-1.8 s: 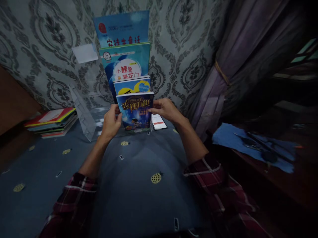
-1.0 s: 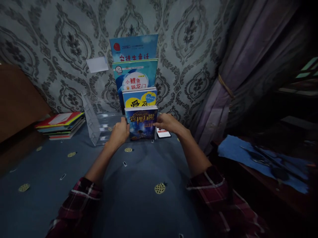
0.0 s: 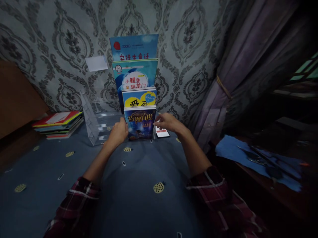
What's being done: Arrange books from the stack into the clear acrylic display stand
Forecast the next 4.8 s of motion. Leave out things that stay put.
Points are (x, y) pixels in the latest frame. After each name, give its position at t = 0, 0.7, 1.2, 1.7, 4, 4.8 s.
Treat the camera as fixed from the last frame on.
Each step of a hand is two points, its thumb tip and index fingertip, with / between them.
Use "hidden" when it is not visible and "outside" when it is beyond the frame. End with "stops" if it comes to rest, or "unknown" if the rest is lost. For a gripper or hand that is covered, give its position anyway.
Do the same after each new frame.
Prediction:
left hand: (126, 124)/(126, 123) (126, 127)/(126, 124) (126, 127)/(126, 124) (127, 127)/(127, 122) (125, 124)/(129, 115) (132, 118)/(125, 104)
right hand: (153, 124)/(154, 125) (154, 122)/(152, 121) (154, 122)/(151, 120) (154, 122)/(152, 120) (148, 126)/(152, 111) (156, 104)/(154, 102)

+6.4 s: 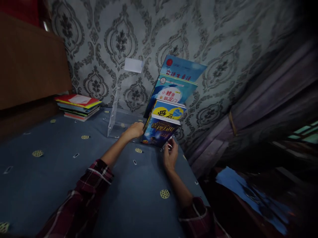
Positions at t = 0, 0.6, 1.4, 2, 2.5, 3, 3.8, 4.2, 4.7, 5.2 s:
red picture puzzle book: (79, 100) (79, 100) (79, 100) (82, 98) (81, 99) (81, 99) (78, 103) (77, 108) (76, 134) (73, 136)
left hand: (140, 131)/(143, 132) (125, 133)/(130, 132) (97, 126)/(103, 122) (88, 103)/(81, 100) unknown
right hand: (166, 144)/(170, 138) (166, 148)/(169, 144) (163, 148)/(166, 144) (162, 152)/(164, 146) (161, 152)/(163, 147) (160, 152)/(159, 148) (159, 152)/(156, 151) stops

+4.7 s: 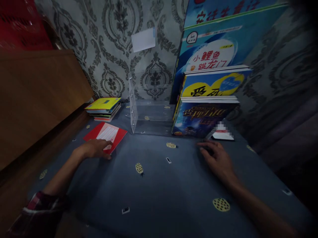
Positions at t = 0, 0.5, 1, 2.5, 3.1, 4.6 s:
red picture puzzle book: (106, 137) (106, 138) (109, 146) (193, 176) (187, 175) (193, 179)
left hand: (108, 154)/(111, 145) (103, 128)/(99, 126) (108, 133)/(104, 130) (166, 168)/(165, 160) (163, 168)/(161, 157) (198, 178)/(202, 168)
right hand: (200, 147)/(195, 145) (199, 147)/(195, 145) (193, 153)/(187, 149) (199, 160)/(192, 152) (164, 171)/(158, 155) (216, 162)/(199, 152)

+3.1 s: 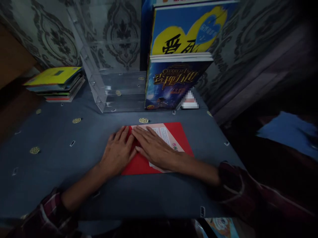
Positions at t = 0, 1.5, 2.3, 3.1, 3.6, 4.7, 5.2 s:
left hand: (135, 145)/(134, 134) (166, 147)/(170, 137) (183, 170)/(198, 168) (145, 135)/(150, 128) (129, 129)/(132, 124) (121, 186)/(126, 178) (126, 183)/(128, 181)
right hand: (136, 147)/(130, 132) (182, 129)/(169, 122) (180, 130)/(169, 122) (178, 131)/(168, 125) (138, 174)/(130, 170) (129, 145)/(122, 146) (130, 130)/(124, 132)

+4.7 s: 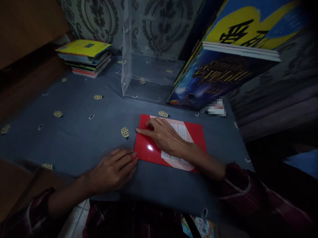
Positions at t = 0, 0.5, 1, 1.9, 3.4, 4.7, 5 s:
red picture puzzle book: (170, 142) (170, 143) (170, 142) (153, 152) (149, 163) (155, 130) (149, 145)
left hand: (133, 166)/(138, 161) (137, 165)/(138, 163) (144, 155)/(154, 148) (166, 131)/(169, 125) (163, 213)/(181, 206) (176, 87)/(150, 91) (163, 111)/(148, 113)
right hand: (145, 132)/(136, 132) (148, 118)/(140, 119) (170, 122)/(162, 118) (180, 125)/(171, 114) (172, 142)/(164, 136) (182, 155)/(176, 153) (176, 145)/(172, 140)

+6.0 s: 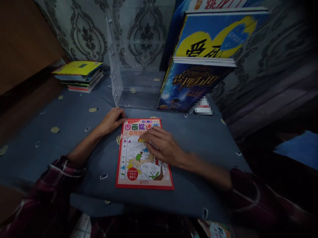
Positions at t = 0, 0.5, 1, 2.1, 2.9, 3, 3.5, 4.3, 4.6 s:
left hand: (127, 119)/(124, 120) (126, 119)/(123, 120) (126, 119)/(123, 120) (124, 123)/(124, 125) (146, 131)/(149, 127) (156, 139)/(161, 133) (161, 180)/(173, 177) (145, 147)/(152, 142) (145, 145)/(152, 141)
right hand: (144, 142)/(138, 141) (118, 151)/(117, 134) (121, 147)/(121, 127) (138, 139)/(142, 122) (161, 120)/(153, 115) (161, 121)/(153, 116) (157, 123)/(151, 117) (151, 140)/(142, 137) (126, 212)/(112, 203)

